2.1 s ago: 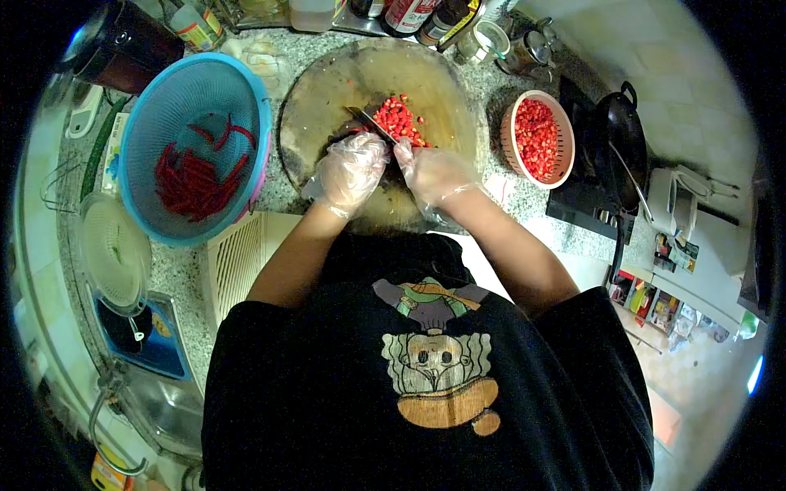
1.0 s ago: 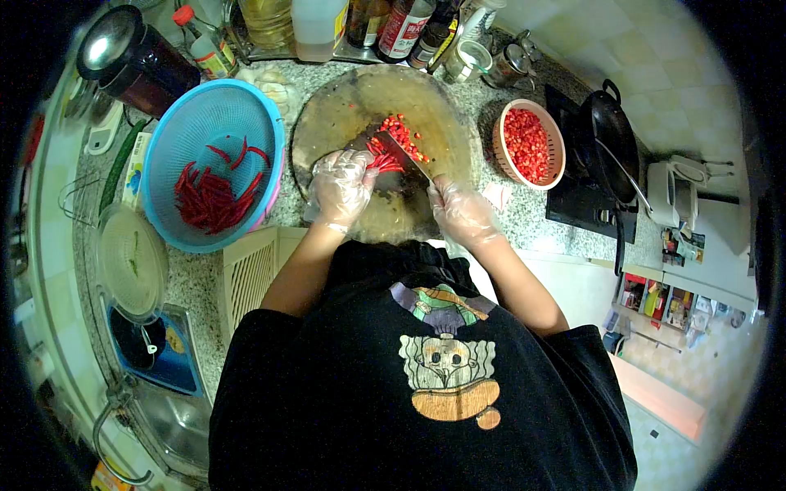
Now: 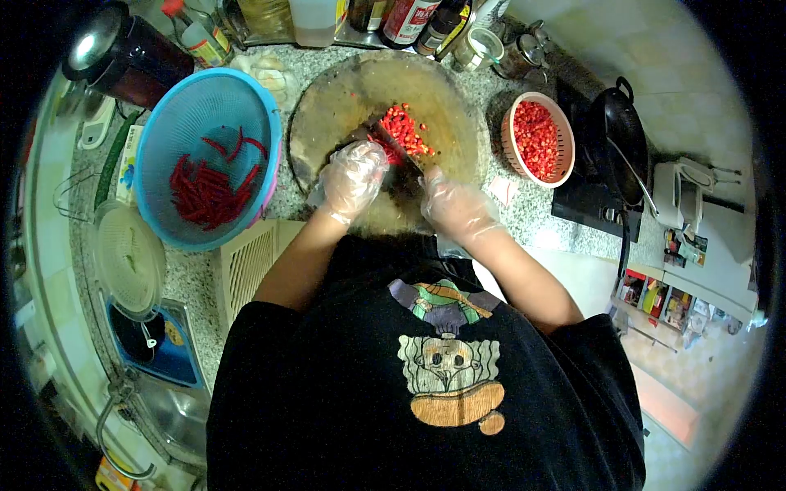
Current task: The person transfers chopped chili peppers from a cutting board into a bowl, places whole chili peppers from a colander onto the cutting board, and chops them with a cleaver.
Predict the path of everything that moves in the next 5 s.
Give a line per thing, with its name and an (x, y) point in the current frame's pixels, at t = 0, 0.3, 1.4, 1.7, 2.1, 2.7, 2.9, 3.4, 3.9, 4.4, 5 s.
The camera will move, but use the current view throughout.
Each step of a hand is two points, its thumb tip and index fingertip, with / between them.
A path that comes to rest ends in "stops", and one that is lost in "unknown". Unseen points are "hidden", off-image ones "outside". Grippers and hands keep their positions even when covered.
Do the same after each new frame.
steel cleaver: (398, 147) (393, 145) (397, 147) (397, 157) (391, 153) (387, 154) (386, 152) (388, 152) (394, 154) (384, 157) (391, 152)
bunch of whole red chilies: (384, 151) (387, 153) (385, 153) (380, 159) (378, 156) (377, 159) (374, 158) (374, 163) stops
left hand: (380, 162)/(380, 161) (382, 167)/(384, 159) (382, 167)/(383, 160) (375, 174)/(372, 162) (373, 169)/(373, 162) (373, 168)/(368, 164) (370, 165)/(367, 166) (371, 173)/(367, 164) (360, 166)/(371, 128) (369, 178)/(367, 170) (372, 174)/(369, 171)
right hand: (432, 190)/(437, 185) (422, 182)/(429, 177) (417, 182)/(428, 180) (426, 197)/(435, 195) (423, 188)/(426, 186) (419, 190)/(431, 187) (416, 184)/(426, 181) (418, 186)/(429, 184) (417, 183)/(426, 183) (420, 194)/(427, 189) (421, 189)/(427, 184)

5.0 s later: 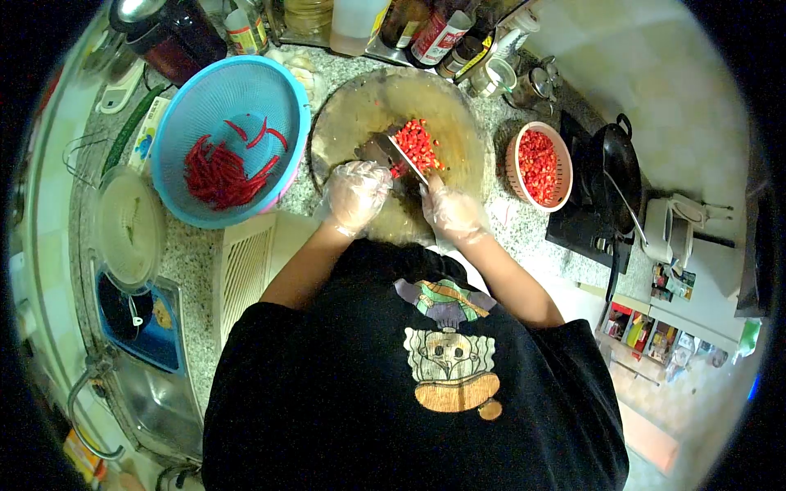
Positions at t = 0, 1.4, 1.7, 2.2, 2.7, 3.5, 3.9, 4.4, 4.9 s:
steel cleaver: (407, 161) (404, 165) (404, 173) (397, 169) (430, 155) (417, 152) (421, 158) (422, 168) (421, 166)
bunch of whole red chilies: hidden hidden hidden hidden hidden hidden hidden (236, 159) (265, 129)
pile of chopped red chili: (418, 145) (418, 145) (418, 145) (418, 145) (414, 148) (437, 135) stops
left hand: (387, 179)/(384, 176) (387, 179)/(384, 178) (387, 181)/(385, 178) (391, 175)/(385, 177) (376, 150)/(380, 149) (303, 153)/(313, 158) (217, 159)/(225, 152) (221, 169)/(224, 158) (253, 142)/(252, 136)
right hand: (431, 198)/(436, 195) (424, 199)/(435, 195) (424, 205)/(437, 204) (423, 192)/(424, 191) (448, 182)/(448, 189) (439, 171)/(448, 172) (443, 186)/(448, 183) (436, 196)/(444, 197) (434, 197)/(446, 195)

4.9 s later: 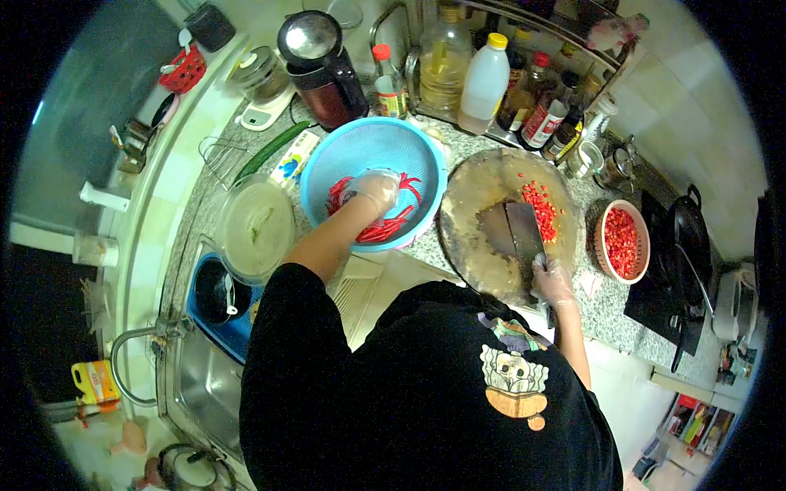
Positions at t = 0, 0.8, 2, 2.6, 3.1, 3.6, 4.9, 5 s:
steel cleaver: (526, 234) (541, 259) (540, 258) (539, 260) (539, 260) (538, 261) (530, 223) (529, 224)
bunch of whole red chilies: (403, 183) (504, 226) (501, 221) (505, 211) (503, 212) (513, 209) (506, 217) (505, 219)
left hand: (392, 190)/(390, 186) (496, 241)/(491, 218) (501, 217)/(494, 208) (506, 241)/(503, 234) (493, 228)/(493, 217) (506, 213)/(500, 211) (505, 230)/(502, 208) (506, 231)/(503, 208)
right hand: (533, 262)/(542, 262) (552, 287)/(555, 288) (550, 287)/(552, 287) (549, 290)/(551, 290) (549, 293)/(552, 292) (549, 292)/(551, 290) (542, 267)/(543, 257) (542, 267)/(543, 258)

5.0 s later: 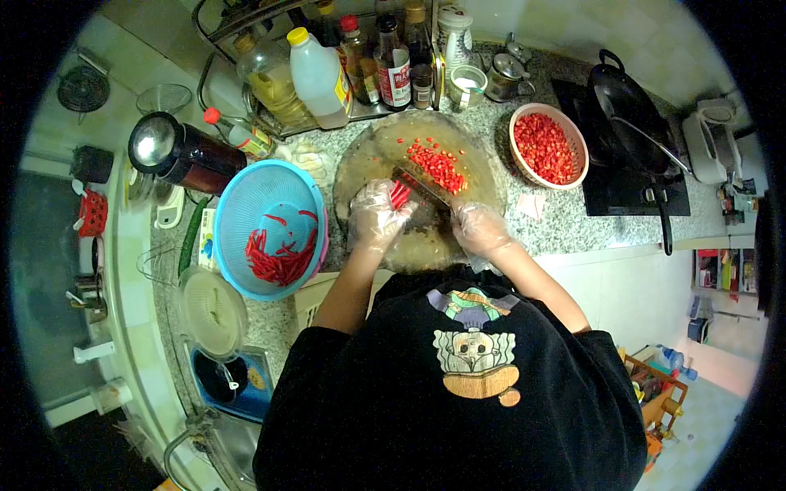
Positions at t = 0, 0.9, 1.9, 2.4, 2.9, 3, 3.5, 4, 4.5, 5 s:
steel cleaver: (425, 188) (415, 195) (409, 195) (417, 191) (412, 197) (408, 195) (417, 189) (413, 197) (404, 189) (412, 200)
left hand: (407, 205)/(392, 186) (397, 205)/(394, 198) (394, 209)/(395, 203) (394, 207)/(396, 200) (397, 210)/(396, 202) (397, 209)/(396, 200) (398, 207)/(397, 200) (400, 206)/(397, 198) (396, 206)/(396, 204) (396, 214)/(393, 206)
right hand: (459, 222)/(457, 212) (456, 227)/(452, 217) (444, 223)/(447, 220) (449, 221)/(453, 218) (449, 223)/(452, 220) (442, 219)/(444, 217) (443, 218)/(450, 215) (444, 219)/(451, 218) (432, 209)/(437, 209) (441, 223)/(453, 222)

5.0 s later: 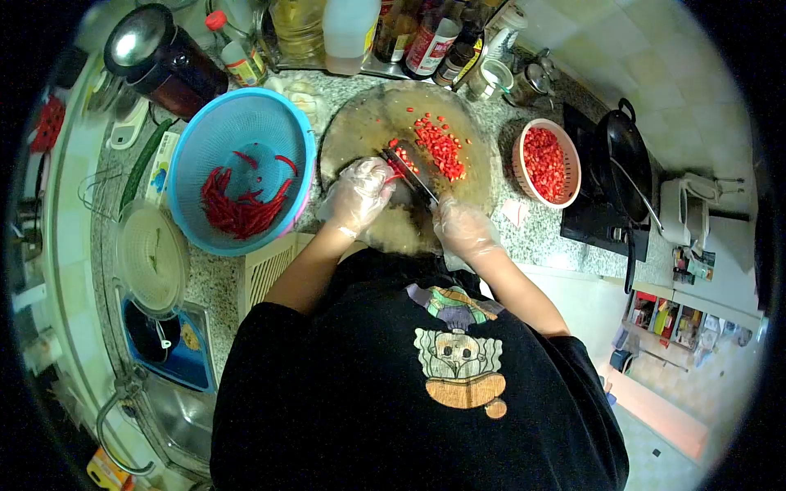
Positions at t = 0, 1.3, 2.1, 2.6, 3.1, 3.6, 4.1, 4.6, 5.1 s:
steel cleaver: (411, 176) (409, 172) (407, 176) (395, 165) (396, 170) (409, 160) (406, 174) (402, 174) (407, 181)
left hand: (390, 186)/(389, 176) (386, 185)/(388, 176) (385, 185)/(383, 180) (385, 184)/(386, 179) (386, 191)/(386, 187) (374, 165)/(375, 158) (386, 191)/(386, 179) stops
right hand: (436, 208)/(447, 210) (438, 212)/(442, 208) (437, 216)/(441, 211) (417, 199)/(420, 194) (426, 202)/(430, 199) (428, 198)/(437, 196) (436, 211)/(441, 209) (426, 205)/(436, 205) (432, 217)/(443, 213)

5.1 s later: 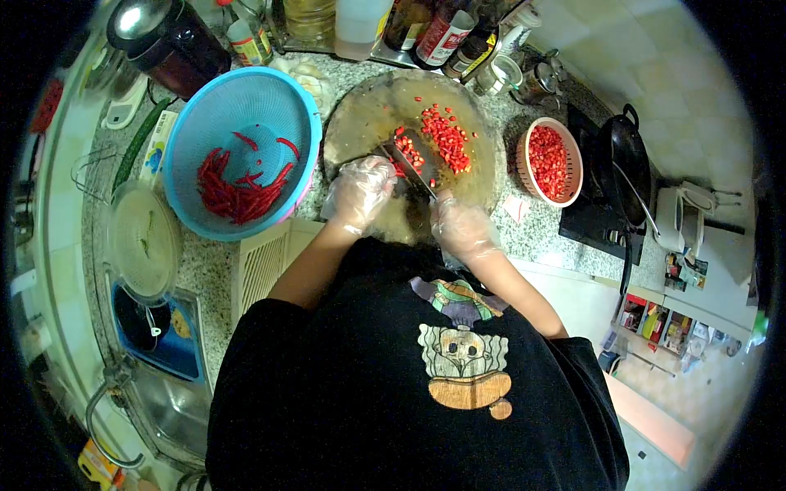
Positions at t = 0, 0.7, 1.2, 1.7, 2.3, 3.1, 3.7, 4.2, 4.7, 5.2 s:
steel cleaver: (413, 171) (414, 166) (398, 164) (400, 168) (396, 167) (415, 162) (432, 169) (449, 192) (443, 191) (420, 194)
bunch of whole red chilies: hidden hidden hidden hidden hidden hidden hidden hidden (274, 140) (296, 108)
left hand: (390, 181)/(391, 173) (386, 181)/(389, 172) (388, 179)/(388, 175) (386, 181)/(386, 176) (383, 190)/(383, 183) (235, 160)/(236, 164) (255, 194)/(252, 187) (267, 166)/(257, 163) (280, 145)/(270, 147) (299, 122)/(292, 118)
right hand: (437, 209)/(447, 205) (433, 202)/(443, 202) (421, 191)/(432, 194) (424, 199)/(434, 200) (428, 202)/(432, 199) (430, 194)/(437, 187) (450, 203)/(457, 198) (461, 228)/(468, 224) (445, 228)/(446, 234) (435, 230)/(444, 237)

